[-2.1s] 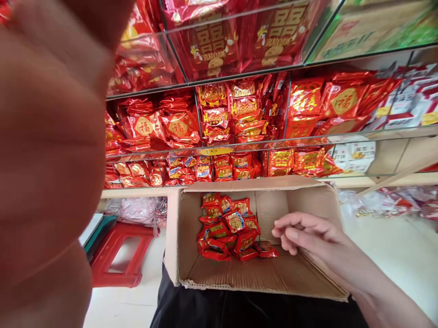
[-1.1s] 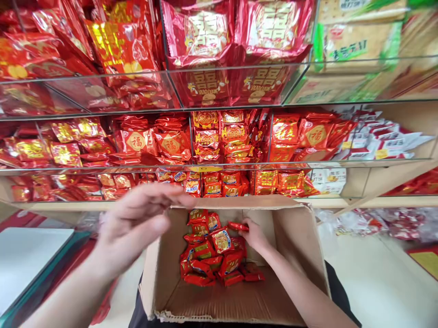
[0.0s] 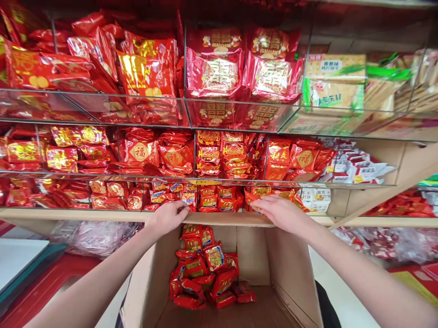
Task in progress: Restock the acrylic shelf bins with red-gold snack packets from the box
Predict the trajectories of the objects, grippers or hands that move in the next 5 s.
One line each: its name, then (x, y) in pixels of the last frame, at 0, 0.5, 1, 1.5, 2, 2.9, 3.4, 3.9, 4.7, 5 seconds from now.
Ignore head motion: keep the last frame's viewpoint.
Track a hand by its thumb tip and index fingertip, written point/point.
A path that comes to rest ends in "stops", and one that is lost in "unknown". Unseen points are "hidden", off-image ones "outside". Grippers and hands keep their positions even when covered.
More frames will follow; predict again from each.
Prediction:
red-gold snack packet: (224, 282) (224, 282) (224, 282) (224, 282) (222, 277) (240, 259) (241, 267) (233, 278) (253, 220) (242, 203)
right hand: (262, 210)/(250, 205) (238, 195)/(239, 194) (236, 198)/(239, 194) (250, 203)/(244, 193) (234, 286)/(221, 261) (246, 254)/(245, 248) (248, 261)/(251, 255) (239, 273)/(243, 260) (254, 228)/(257, 213) (240, 207)/(241, 197)

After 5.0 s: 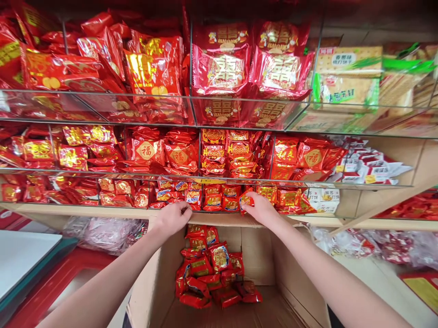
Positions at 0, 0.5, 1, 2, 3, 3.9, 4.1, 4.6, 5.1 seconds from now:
red-gold snack packet: (220, 258) (220, 258) (220, 258) (220, 258) (223, 254) (247, 260) (255, 267) (251, 267) (249, 262)
left hand: (189, 210)/(190, 213) (188, 210)/(190, 214) (188, 210)/(189, 213) (186, 209)/(188, 213) (216, 277)/(235, 258) (251, 266)/(247, 252) (259, 265)/(255, 250) (258, 269)/(253, 262) (253, 268)/(250, 258)
right hand: (245, 206)/(246, 196) (244, 192)/(241, 193) (242, 188)/(240, 187) (248, 207)/(247, 205) (325, 265)/(372, 251) (276, 272)/(280, 251) (272, 260)/(262, 249) (268, 265)/(262, 268) (266, 273)/(261, 256)

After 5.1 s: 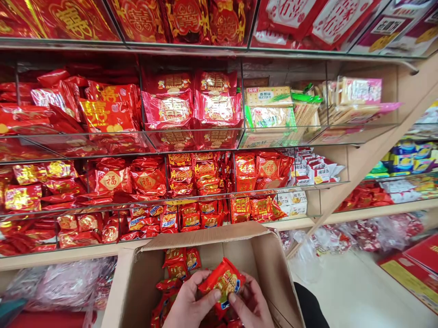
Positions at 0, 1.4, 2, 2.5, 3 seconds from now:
red-gold snack packet: (223, 283) hidden (214, 295) (209, 299) (195, 215)
right hand: (236, 292)/(236, 273) (269, 261)/(272, 236) (247, 288)/(242, 281) (260, 297)/(253, 284) (275, 263)/(282, 250)

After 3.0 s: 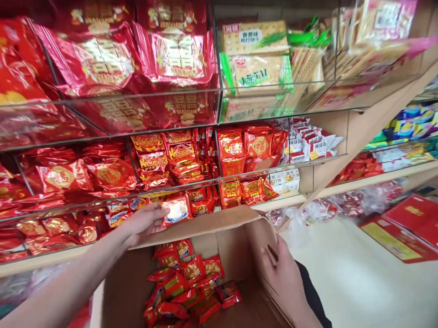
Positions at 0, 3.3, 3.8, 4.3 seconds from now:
right hand: (265, 250)/(273, 235) (266, 239)/(271, 228) (266, 245)/(271, 231) (264, 250)/(269, 239)

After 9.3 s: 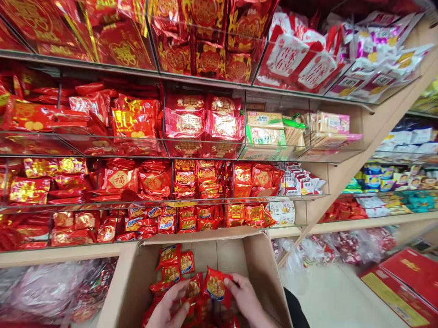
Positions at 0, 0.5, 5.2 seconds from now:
red-gold snack packet: (216, 285) (212, 280) (180, 270)
left hand: (190, 298)/(190, 279) (207, 282)/(208, 280) (179, 259)/(183, 251)
right hand: (223, 276)/(221, 283) (227, 272)/(222, 276) (189, 268)/(189, 261)

